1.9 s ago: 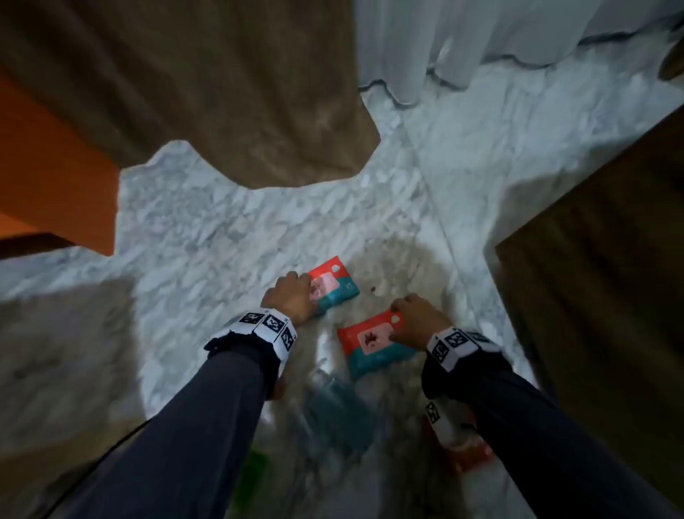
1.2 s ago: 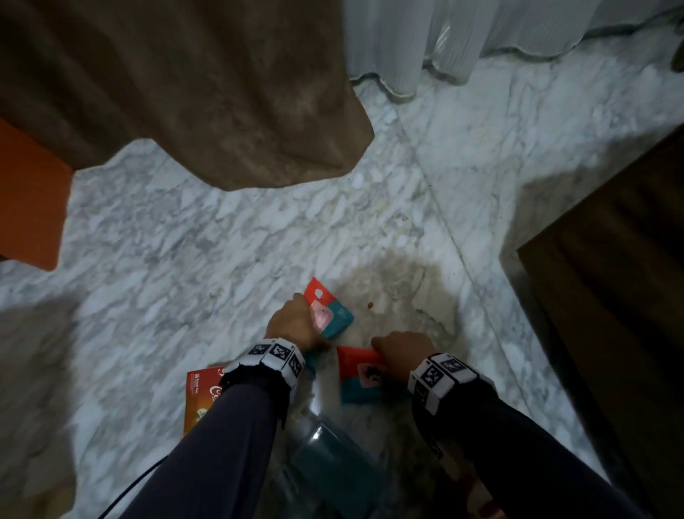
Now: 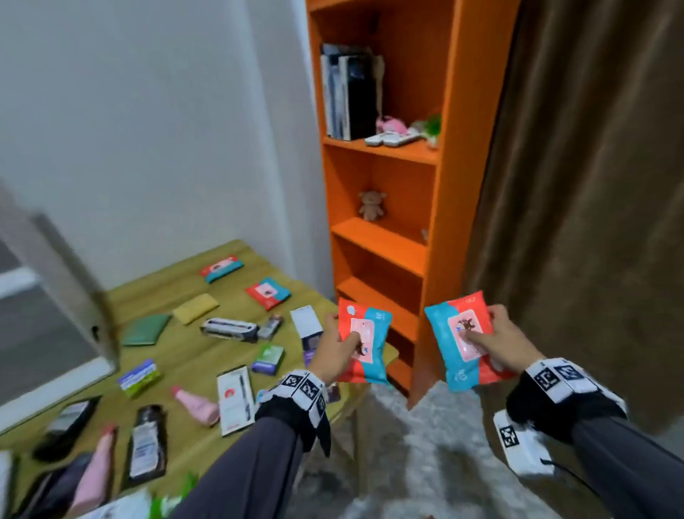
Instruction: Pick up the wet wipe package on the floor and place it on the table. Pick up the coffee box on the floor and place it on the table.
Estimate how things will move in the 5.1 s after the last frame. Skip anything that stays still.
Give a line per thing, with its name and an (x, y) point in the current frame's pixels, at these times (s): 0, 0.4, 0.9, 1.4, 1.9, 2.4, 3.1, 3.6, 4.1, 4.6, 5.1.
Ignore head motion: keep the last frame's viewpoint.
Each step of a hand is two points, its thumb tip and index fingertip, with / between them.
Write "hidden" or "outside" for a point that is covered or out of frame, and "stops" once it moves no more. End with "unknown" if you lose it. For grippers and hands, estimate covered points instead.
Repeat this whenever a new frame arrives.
red and teal wet wipe pack: (363, 341) (205, 370) (160, 351) (175, 341) stops
red and teal wet wipe pack: (468, 340) (293, 336) (210, 338) (221, 331) stops
red-orange drink box: outside outside outside outside outside outside outside outside (473, 468) (438, 342) (192, 308)
red-orange drink box: outside outside outside outside outside outside outside outside outside (668, 479) (329, 315)
left hand: (353, 336)/(348, 319) (194, 366)/(184, 354) (150, 350)/(140, 340) (166, 340)/(159, 334) (207, 302)/(207, 300) (414, 369)/(414, 367) outside outside (485, 484)/(467, 440) (454, 355)/(420, 308) (193, 311)/(168, 286)
right hand: (462, 333)/(476, 315) (288, 328)/(297, 313) (203, 330)/(212, 322) (217, 324)/(227, 313) (256, 299)/(260, 289) (500, 422)/(507, 413) outside outside outside (621, 447)/(678, 414) (321, 311)/(352, 271)

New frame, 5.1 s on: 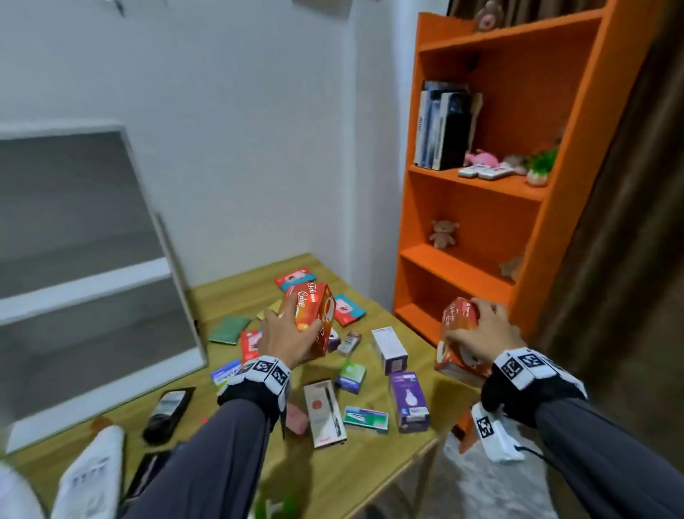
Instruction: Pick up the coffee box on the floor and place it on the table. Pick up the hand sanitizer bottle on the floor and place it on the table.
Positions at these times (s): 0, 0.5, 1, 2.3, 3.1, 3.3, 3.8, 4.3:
red-orange drink box: (310, 316) (245, 284) (249, 284) (247, 296) stops
red-orange drink box: (463, 340) (342, 275) (310, 281) (303, 293) stops
left hand: (318, 319)/(293, 292) (254, 285)/(233, 270) (256, 285)/(238, 277) (313, 312)/(310, 300) outside outside outside outside
right hand: (444, 334)/(472, 298) (329, 278)/(346, 252) (301, 282)/(310, 265) (390, 328)/(402, 319) outside outside outside outside

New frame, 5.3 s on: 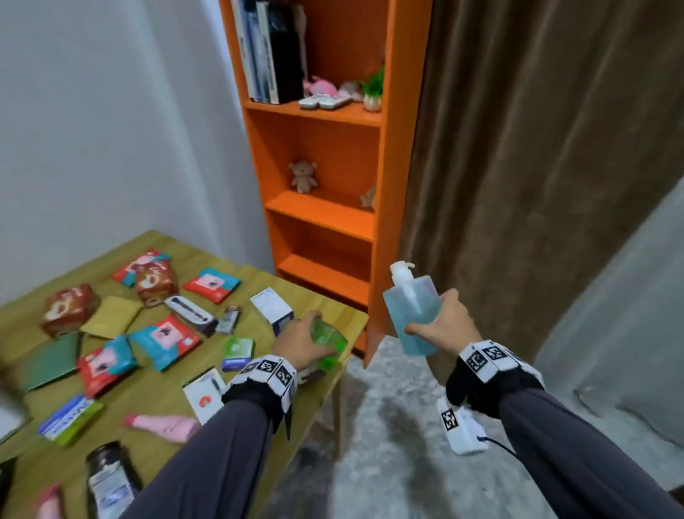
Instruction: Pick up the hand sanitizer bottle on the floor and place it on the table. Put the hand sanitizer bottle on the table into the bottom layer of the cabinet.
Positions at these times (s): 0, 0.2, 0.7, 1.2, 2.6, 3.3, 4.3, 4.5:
green sanitizer pump bottle: (326, 342) (263, 354) (213, 455) (230, 473) (199, 451) stops
large blue sanitizer pump bottle: (413, 312) (343, 320) (258, 390) (266, 417) (258, 398) stops
small clear sanitizer pump bottle: hidden hidden hidden hidden hidden hidden outside (480, 485)
left hand: (338, 351)/(323, 317) (275, 363)/(256, 331) (229, 460)/(199, 427) (245, 476)/(202, 444) (310, 396)/(300, 385) (474, 503)/(463, 496) (443, 512)/(434, 486) (478, 474)/(468, 445)
right hand: (406, 330)/(436, 306) (338, 339)/(361, 306) (268, 412)/(266, 368) (287, 434)/(266, 383) (392, 392)/(396, 375) outside outside (540, 518)/(558, 515)

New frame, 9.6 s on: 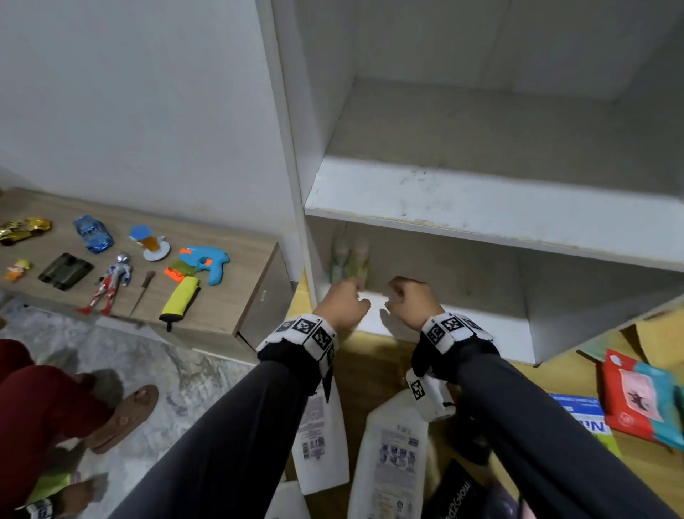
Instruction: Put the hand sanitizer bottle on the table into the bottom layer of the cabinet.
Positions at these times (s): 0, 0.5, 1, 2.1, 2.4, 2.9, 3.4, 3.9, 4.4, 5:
green sanitizer pump bottle: outside outside outside outside outside outside (435, 365) (390, 314) (389, 312) (394, 292)
large blue sanitizer pump bottle: hidden hidden outside outside outside outside (559, 400) (453, 313) (458, 314) (439, 293)
left hand: (369, 299)/(363, 291) (554, 361)/(547, 356) outside outside outside outside (458, 391)/(423, 324) (392, 336)/(393, 283) (399, 337)/(369, 296) (392, 304)/(378, 291)
right hand: (387, 301)/(388, 286) (627, 405)/(619, 375) outside outside outside outside (531, 418)/(553, 353) (449, 340)/(475, 290) (459, 345)/(476, 297) (435, 316)/(450, 299)

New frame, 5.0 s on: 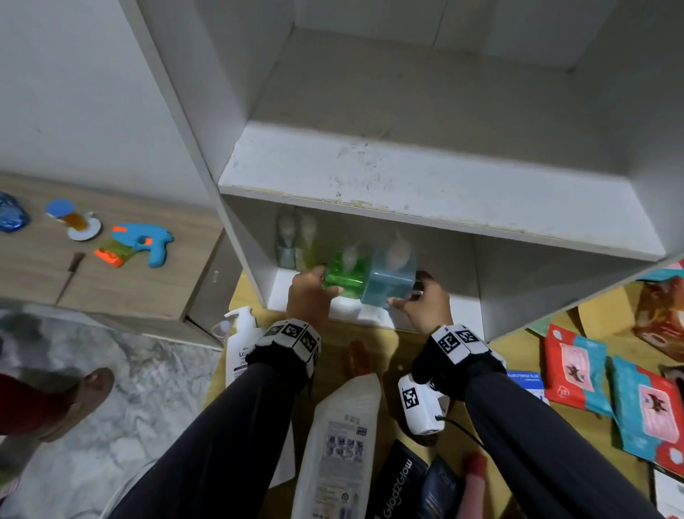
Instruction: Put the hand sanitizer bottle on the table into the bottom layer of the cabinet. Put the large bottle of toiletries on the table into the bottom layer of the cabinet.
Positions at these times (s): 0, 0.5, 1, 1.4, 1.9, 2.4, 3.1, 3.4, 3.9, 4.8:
green sanitizer pump bottle: (346, 274) (338, 256) stops
large blue sanitizer pump bottle: (390, 276) (378, 258) stops
white pump lotion bottle: (252, 380) (252, 380) (252, 380) (252, 380) (252, 380) (263, 405) (258, 402) (315, 393) (422, 325) (436, 281)
white bottle with orange cap: (341, 449) (341, 449) (341, 449) (341, 449) (341, 449) (334, 449) (332, 441) (393, 383) (483, 326) (479, 304)
left hand: (342, 287)/(328, 274) (331, 270)/(319, 275) (328, 269)/(326, 273) (340, 273)/(328, 266) (288, 358)/(240, 335) (295, 412)/(230, 357) (297, 406)/(247, 357) (345, 398)/(301, 347) (436, 357)/(412, 282) (447, 322)/(421, 262)
right hand: (387, 299)/(402, 280) (378, 281)/(390, 266) (379, 276)/(391, 261) (378, 280)/(380, 265) (347, 375)/(373, 357) (329, 417)/(371, 392) (318, 413)/(337, 388) (384, 359)/(393, 335) (472, 308)/(505, 283) (464, 315)/(489, 291)

